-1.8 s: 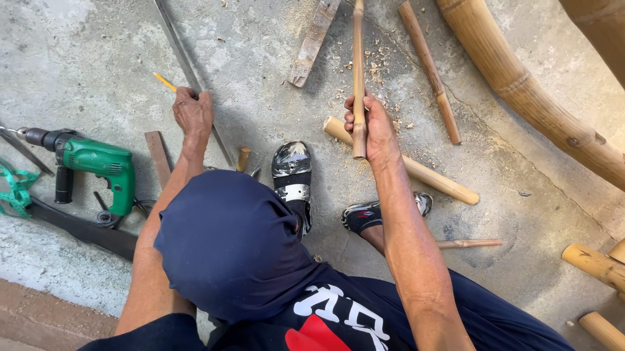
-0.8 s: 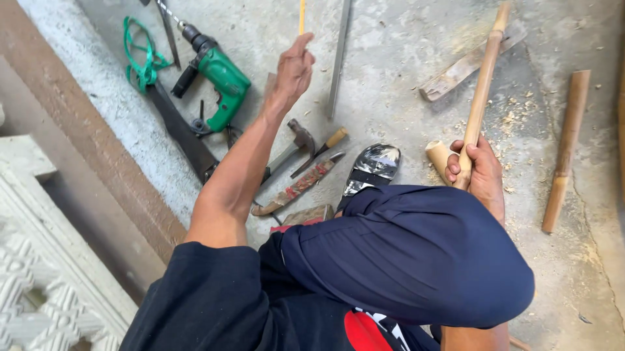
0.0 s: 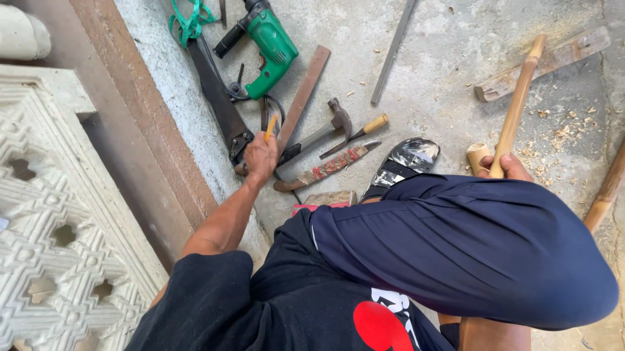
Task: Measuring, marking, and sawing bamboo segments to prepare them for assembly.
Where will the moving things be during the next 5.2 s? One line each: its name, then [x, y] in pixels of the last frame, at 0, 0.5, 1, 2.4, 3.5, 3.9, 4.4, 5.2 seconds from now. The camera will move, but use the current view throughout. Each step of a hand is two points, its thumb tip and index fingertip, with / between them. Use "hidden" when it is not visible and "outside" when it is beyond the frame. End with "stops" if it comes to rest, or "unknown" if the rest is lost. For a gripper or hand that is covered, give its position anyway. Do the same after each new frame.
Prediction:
yellow pencil: [270, 129] [270, 146] [262, 138] [492, 68] [489, 70] [491, 93] [479, 64] [463, 83]
curved sickle knife: hidden hidden hidden [516, 72] [513, 75] [511, 100] [500, 69] [491, 94]
left hand: [272, 137]/[267, 140] [270, 161]/[263, 152] [266, 152]/[260, 145] [503, 81]/[490, 93] [501, 84]/[487, 96] [504, 113]/[486, 124] [493, 77]/[481, 89] [476, 101]/[468, 109]
right hand: [509, 159]/[495, 156] [498, 149]/[483, 151] [502, 164]/[491, 154] [525, 163]/[521, 146] [528, 163]/[521, 144] [526, 163]/[520, 145] [523, 162]/[516, 143] [524, 161]/[514, 145]

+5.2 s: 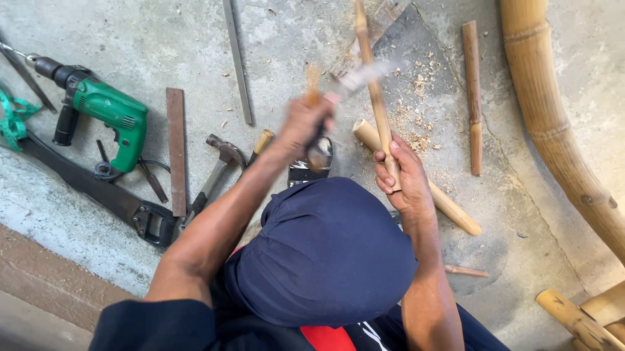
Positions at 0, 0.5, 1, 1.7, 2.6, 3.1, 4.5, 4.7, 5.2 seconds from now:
thin bamboo stick: [376, 96] [407, 69] [427, 58] [427, 55] [427, 60] [434, 58] [427, 62] [426, 62] [418, 70]
yellow pencil: [312, 86] [168, 60] [204, 76] [384, 93] [382, 90] [394, 82] [384, 96] [384, 97] [372, 110]
curved sickle knife: [340, 90] [189, 61] [199, 70] [201, 76] stops
left hand: [331, 100]/[329, 108] [183, 59]/[190, 65] [215, 77]/[224, 89] [398, 105]/[399, 110] [403, 110]/[400, 107] [408, 102]/[415, 101] [406, 113]/[400, 125] [403, 115]/[399, 125] [388, 126]/[387, 133]
right hand: [394, 144]/[385, 126] [409, 103]/[394, 105] [446, 76]/[417, 81] [444, 74]/[416, 81] [427, 78]/[405, 80] [443, 71]/[416, 75] [430, 81]/[406, 81] [426, 81]/[403, 86] [419, 86]/[397, 86]

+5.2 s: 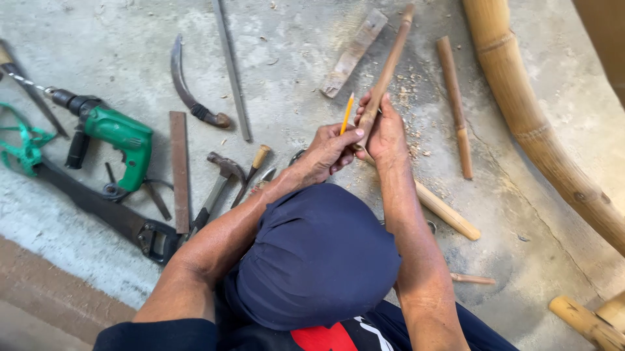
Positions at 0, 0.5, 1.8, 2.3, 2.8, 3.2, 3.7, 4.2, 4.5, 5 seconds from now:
thin bamboo stick: [384, 78] [383, 73] [359, 89] [363, 89] [363, 89] [367, 87] [366, 87] [366, 88] [366, 87] [370, 82]
yellow pencil: [346, 117] [239, 113] [345, 166] [343, 167] [339, 162] [340, 165] [338, 164] [336, 165] [331, 164] [323, 157]
long metal ruler: [230, 61] [230, 61] [360, 80] [352, 86] [350, 86] [350, 85] [352, 84] [346, 88] [346, 87] [354, 94]
left hand: [362, 130]/[363, 137] [246, 119]/[241, 122] [334, 173]/[332, 152] [331, 175]/[329, 152] [331, 174]/[328, 151] [330, 177]/[329, 154] [329, 178]/[327, 152] [332, 178]/[329, 152] [332, 176]/[327, 153] [325, 162]/[320, 158]
right hand: [389, 92]/[369, 94] [384, 88]/[367, 85] [388, 86]/[355, 85] [377, 88]/[353, 92] [376, 87]/[358, 89] [379, 85]/[357, 91] [376, 86]/[360, 91] [375, 88]/[364, 91] stops

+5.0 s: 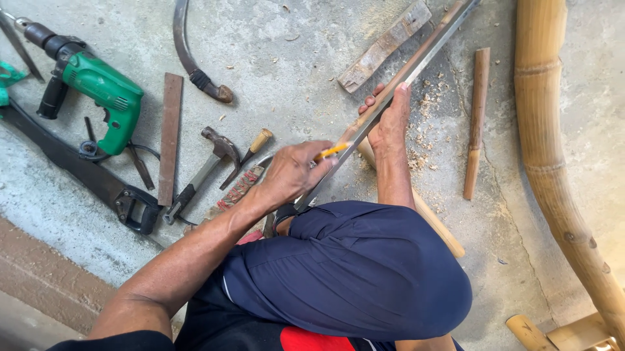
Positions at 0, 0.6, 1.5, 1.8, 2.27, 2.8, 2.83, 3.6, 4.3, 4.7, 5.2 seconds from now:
thin bamboo stick: [401, 75] [401, 75] [398, 79] [397, 80] [392, 83] [391, 84] [392, 82] [397, 76] stops
yellow pencil: [332, 151] [343, 157] [375, 81] [384, 69] [414, 54] [398, 45] [389, 60] [333, 147] [334, 149] [333, 148] [338, 134]
long metal ruler: [389, 101] [388, 101] [384, 103] [383, 105] [377, 108] [375, 108] [376, 107] [384, 100] stops
left hand: [332, 158]/[328, 151] [338, 162]/[339, 150] [360, 88]/[373, 65] [362, 89]/[383, 77] [408, 58]/[414, 44] [411, 48]/[410, 52] [400, 61]/[397, 65] [343, 160]/[343, 133] [343, 161]/[340, 138] [345, 157]/[341, 136] [350, 128]/[352, 119]

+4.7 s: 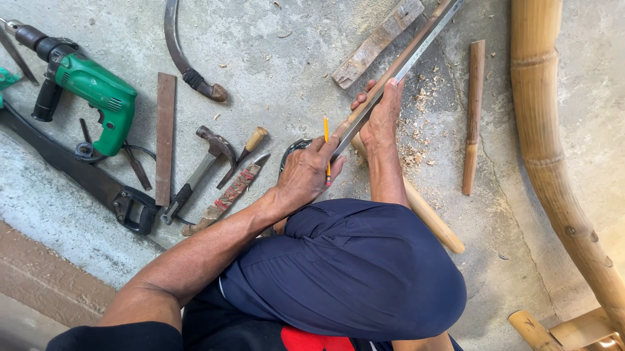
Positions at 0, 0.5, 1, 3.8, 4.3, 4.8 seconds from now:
thin bamboo stick: [391, 75] [393, 74] [392, 76] [382, 81] stops
yellow pencil: [327, 148] [330, 134] [318, 159] hidden hidden hidden
left hand: [339, 157]/[334, 136] [342, 128]/[344, 119] [331, 157]/[324, 155] unknown
right hand: [394, 81]/[395, 72] [396, 82]/[393, 74] [397, 83]/[396, 73] [402, 66]/[406, 58] [404, 70]/[409, 62] [396, 76]/[400, 69]

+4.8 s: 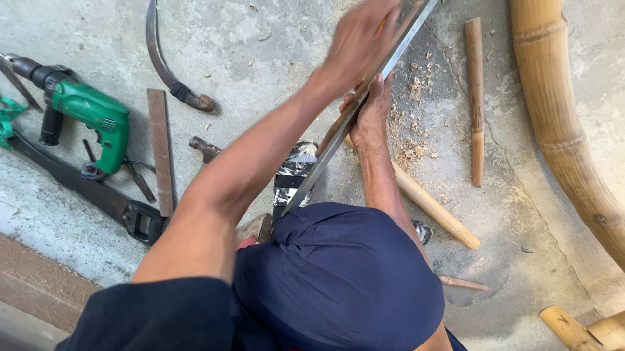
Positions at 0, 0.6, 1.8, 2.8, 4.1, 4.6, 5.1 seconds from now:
thin bamboo stick: [365, 83] [375, 69] stops
yellow pencil: hidden [302, 162] [287, 161] [288, 173] [286, 173] [284, 172] [285, 181]
left hand: [378, 38]/[379, 36] [314, 177]/[314, 155] [297, 170]/[296, 151] [301, 186]/[296, 165] [299, 188]/[295, 165] [296, 183]/[293, 163] [295, 181]/[296, 173]
right hand: [380, 76]/[385, 66] [382, 74]/[380, 67] [385, 72]/[377, 64] [384, 73]/[377, 64] [381, 74]/[369, 70] stops

